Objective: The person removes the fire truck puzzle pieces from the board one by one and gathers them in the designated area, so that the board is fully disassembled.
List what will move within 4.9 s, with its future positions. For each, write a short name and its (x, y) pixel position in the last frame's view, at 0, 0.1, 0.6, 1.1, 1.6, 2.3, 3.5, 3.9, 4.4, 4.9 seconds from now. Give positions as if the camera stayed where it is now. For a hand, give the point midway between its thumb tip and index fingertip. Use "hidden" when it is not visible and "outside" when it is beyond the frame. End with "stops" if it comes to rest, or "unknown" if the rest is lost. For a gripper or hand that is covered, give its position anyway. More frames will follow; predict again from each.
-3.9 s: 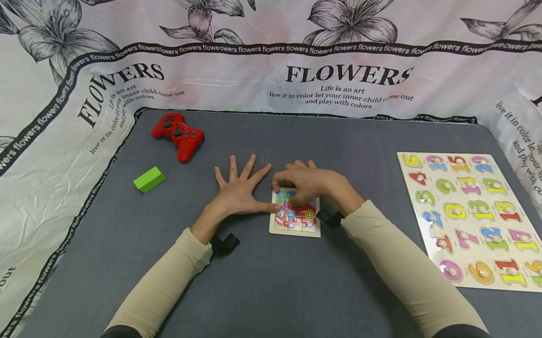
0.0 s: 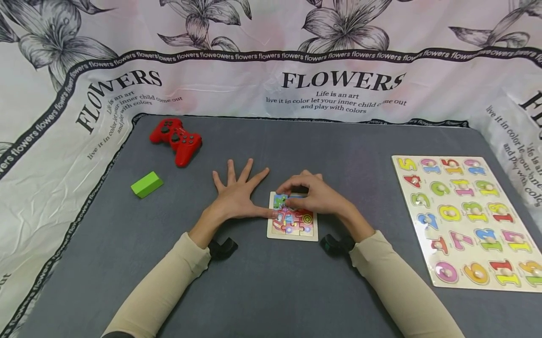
green tree and sky corner puzzle piece: (279, 201) (280, 201) (281, 198) (296, 178) (301, 158) (301, 158) (297, 142) stops
right hand: (285, 199) (285, 198) (287, 193) (300, 174) (306, 154) (306, 158) (303, 141) (309, 141) (319, 160) (305, 185)

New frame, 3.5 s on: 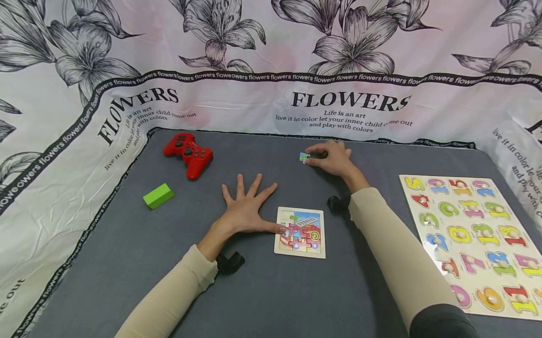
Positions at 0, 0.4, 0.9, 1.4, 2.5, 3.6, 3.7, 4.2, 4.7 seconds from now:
right hand: (311, 156) (317, 156) (327, 175) (312, 199) (305, 214) stops

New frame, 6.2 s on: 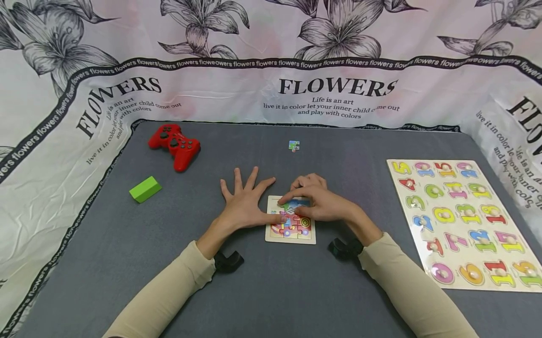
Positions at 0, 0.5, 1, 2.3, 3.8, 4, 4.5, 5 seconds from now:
blue edge puzzle piece with green tab: (292, 205) (290, 203) (290, 203) (318, 156) (314, 145) stops
right hand: (291, 206) (290, 202) (294, 201) (321, 155) (319, 142) (320, 141) (322, 145) (322, 147)

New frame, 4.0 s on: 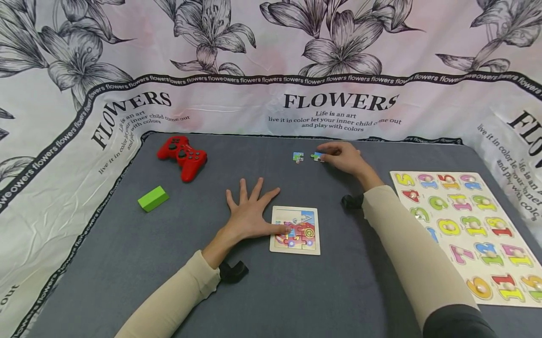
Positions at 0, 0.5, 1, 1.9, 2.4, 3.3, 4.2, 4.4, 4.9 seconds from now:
right hand: (323, 152) (325, 155) (325, 158) (324, 157) (326, 155) (323, 183) (310, 222) stops

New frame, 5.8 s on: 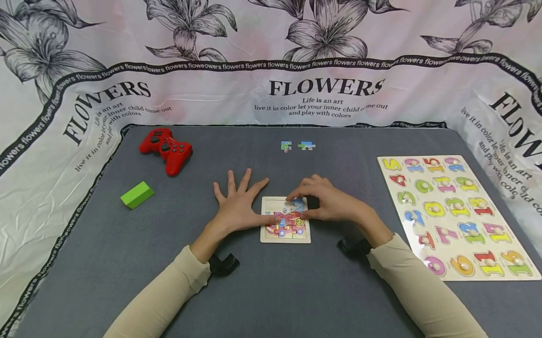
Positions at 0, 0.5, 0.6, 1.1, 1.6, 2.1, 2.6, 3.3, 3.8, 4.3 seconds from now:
blue corner puzzle piece with ladder: (298, 205) (299, 205) (299, 205) (299, 203) (305, 196) (315, 183) (328, 166) (332, 153) (329, 149) (329, 150)
right hand: (298, 210) (299, 209) (299, 209) (300, 206) (305, 198) (318, 184) (329, 166) (333, 153) stops

